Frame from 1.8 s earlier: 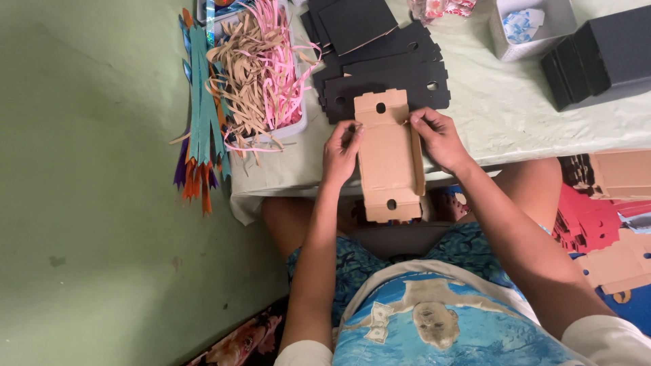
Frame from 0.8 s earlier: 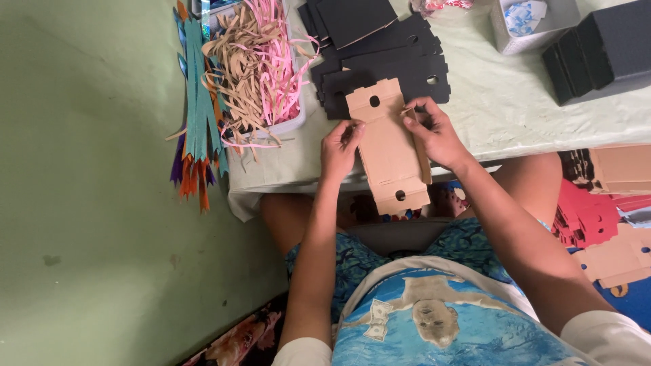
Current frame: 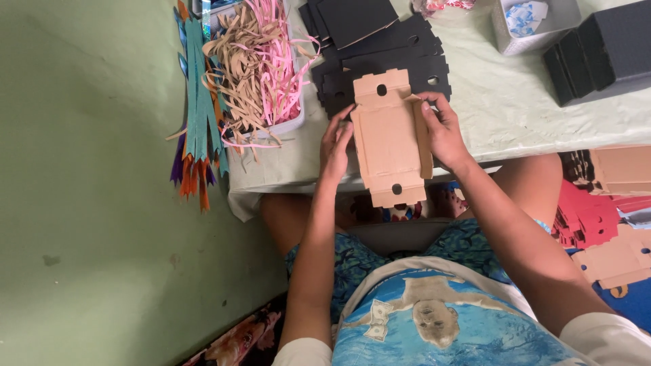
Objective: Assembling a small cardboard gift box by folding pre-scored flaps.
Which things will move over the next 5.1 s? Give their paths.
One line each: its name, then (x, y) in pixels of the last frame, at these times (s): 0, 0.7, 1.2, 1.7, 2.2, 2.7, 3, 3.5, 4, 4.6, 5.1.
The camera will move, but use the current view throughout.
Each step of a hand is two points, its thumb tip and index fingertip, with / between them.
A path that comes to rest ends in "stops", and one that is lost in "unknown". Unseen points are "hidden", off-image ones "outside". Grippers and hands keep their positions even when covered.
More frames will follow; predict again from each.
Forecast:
small black cardboard box with brown interior: (390, 141) (392, 148) (393, 154) (395, 154) (394, 162) (384, 172) (386, 167) stops
left hand: (350, 122)/(353, 107) (365, 134)/(359, 120) (363, 131)/(340, 99) (362, 135)/(356, 120) (363, 135)/(359, 126) (367, 141)/(365, 129) (364, 135)/(366, 126) (363, 135)/(366, 128) (363, 137)/(368, 123) (343, 163)/(346, 144) (352, 148)/(354, 135)
right hand: (430, 104)/(422, 98) (419, 108)/(412, 106) (417, 110)/(419, 87) (417, 109)/(419, 97) (402, 121)/(405, 109) (398, 144)/(392, 125) (390, 132)/(388, 119) (392, 131)/(392, 122) (394, 134)/(389, 114) (425, 137)/(418, 125) (417, 139)/(412, 127)

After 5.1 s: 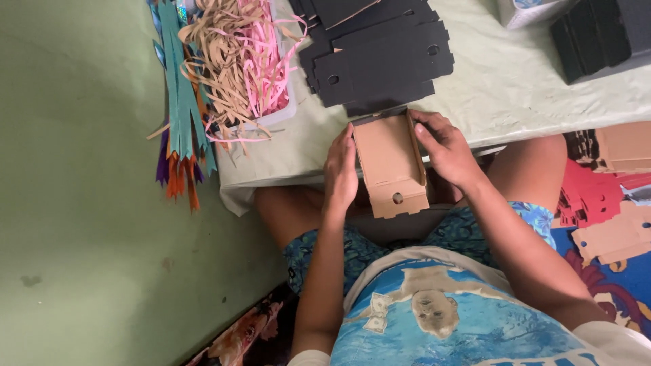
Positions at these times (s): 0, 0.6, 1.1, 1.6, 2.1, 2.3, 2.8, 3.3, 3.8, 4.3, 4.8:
small black cardboard box with brown interior: (389, 156) (390, 156) (383, 137) (380, 134) (383, 136) (380, 139) (383, 139) (383, 135) (383, 139) (387, 133) (402, 138)
left hand: (347, 140)/(349, 124) (357, 140)/(352, 126) (361, 124)/(338, 101) (361, 124)/(345, 105) (358, 121)/(344, 105) (351, 115)/(346, 108) (363, 129)/(347, 110) (347, 106)/(349, 114) (356, 131)/(346, 114) (359, 117)/(352, 107) (360, 126)/(354, 119)
right hand: (416, 128)/(411, 115) (407, 138)/(412, 117) (405, 109)/(406, 89) (403, 110)/(405, 88) (402, 113)/(403, 92) (400, 103)/(402, 98) (401, 143)/(406, 104) (405, 92)/(406, 96) (404, 112)/(405, 98) (398, 103)/(405, 93) (404, 120)/(400, 92)

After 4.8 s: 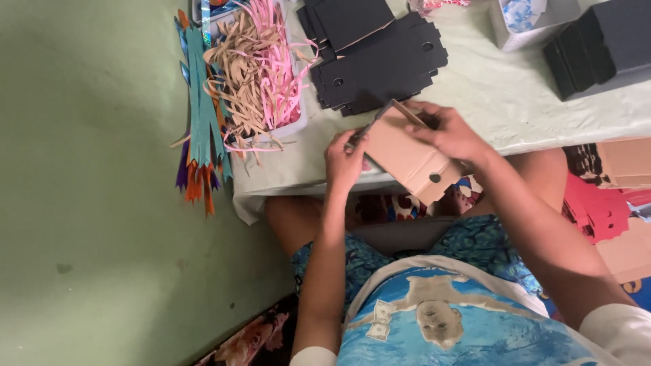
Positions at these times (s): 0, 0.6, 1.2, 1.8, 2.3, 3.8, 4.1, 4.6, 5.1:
small black cardboard box with brown interior: (407, 149) (396, 155) (382, 119) (390, 126) (390, 129) (395, 137) (393, 137) (396, 144) (396, 146)
left hand: (367, 137)/(361, 131) (383, 150)/(367, 118) (370, 124)/(347, 100) (367, 123)/(351, 102) (365, 122)/(347, 102) (373, 126)/(364, 122) (361, 129)/(358, 120) stops
right hand: (408, 132)/(404, 106) (409, 130)/(406, 120) (393, 117)/(402, 83) (407, 108)/(405, 78) (405, 110)/(404, 85) (412, 104)/(409, 99) (411, 107)/(408, 101) (413, 106)/(412, 98) (408, 111)/(413, 101)

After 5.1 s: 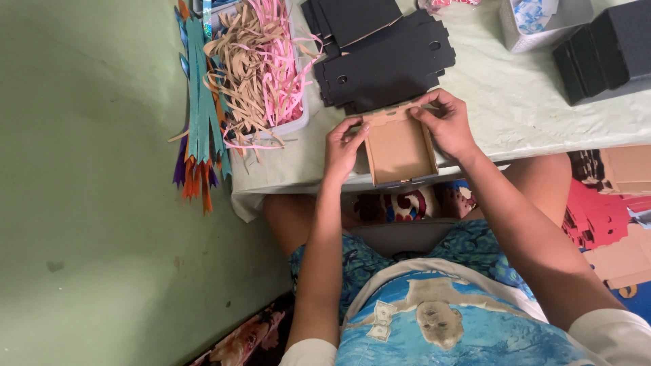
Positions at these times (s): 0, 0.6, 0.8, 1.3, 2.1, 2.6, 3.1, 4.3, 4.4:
small black cardboard box with brown interior: (399, 146) (398, 142) (396, 139) (390, 134) (395, 134) (397, 141) (396, 141) stops
left hand: (366, 129)/(361, 119) (368, 123)/(352, 109) (365, 119)/(356, 119) (354, 119)/(352, 118) (362, 122)/(350, 101) (362, 128)/(356, 117) (362, 124)/(357, 120) (368, 133)/(359, 110) (368, 131)/(364, 114)
right hand: (413, 111)/(418, 100) (415, 99)/(410, 92) (420, 99)/(421, 92) (417, 100)/(418, 103) (419, 98)/(419, 95) (414, 104)/(414, 94) (415, 102)/(413, 95) (403, 123)/(405, 99) (405, 125)/(406, 105)

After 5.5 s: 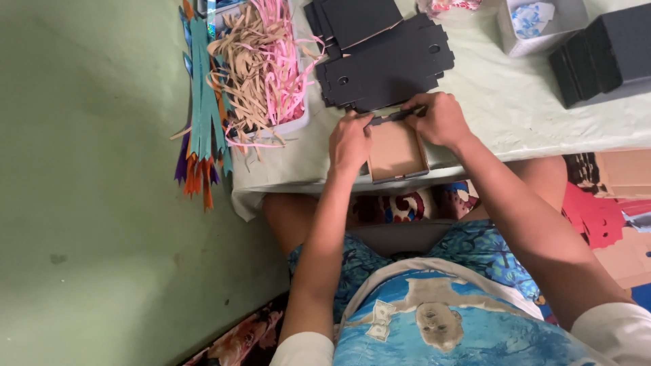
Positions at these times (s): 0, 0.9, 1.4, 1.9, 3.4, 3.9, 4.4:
small black cardboard box with brown interior: (396, 148) (398, 150) (398, 150) (399, 150) (398, 138) (361, 114) (367, 126)
left hand: (367, 127)/(372, 119) (381, 119)/(378, 121) (371, 131)/(376, 118) (377, 120)/(371, 120) (373, 117)/(356, 97) (332, 120)/(318, 124) (368, 161)/(330, 93)
right hand: (411, 119)/(405, 109) (406, 123)/(403, 111) (400, 115)/(403, 110) (400, 116)/(403, 110) (423, 110)/(413, 81) (388, 161)/(409, 82) (388, 159)/(408, 83)

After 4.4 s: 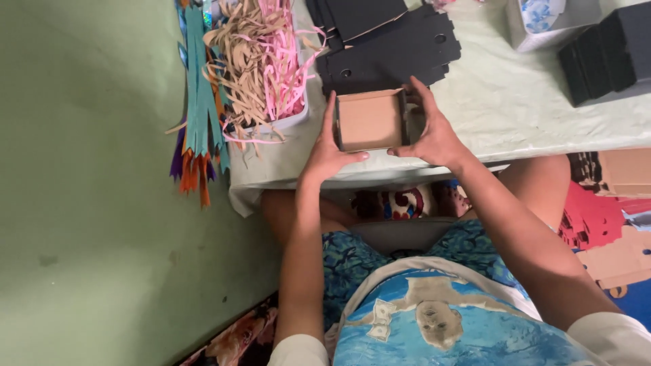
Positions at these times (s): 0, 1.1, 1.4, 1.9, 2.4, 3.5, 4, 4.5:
small black cardboard box with brown interior: (370, 121) (375, 113) (374, 112) (377, 105) (376, 100) (375, 109) (375, 110) (375, 115)
left hand: (370, 157)/(332, 86) (372, 144)/(334, 105) (373, 144)/(334, 105) (371, 140)/(342, 111) (367, 138)/(342, 115) (368, 144)/(335, 109) (370, 146)/(337, 109) (368, 153)/(325, 106)
right hand: (391, 156)/(413, 78) (392, 144)/(409, 84) (390, 145)/(409, 86) (394, 140)/(411, 89) (393, 136)/(411, 97) (392, 142)/(409, 87) (393, 144)/(417, 82) (395, 146)/(407, 91)

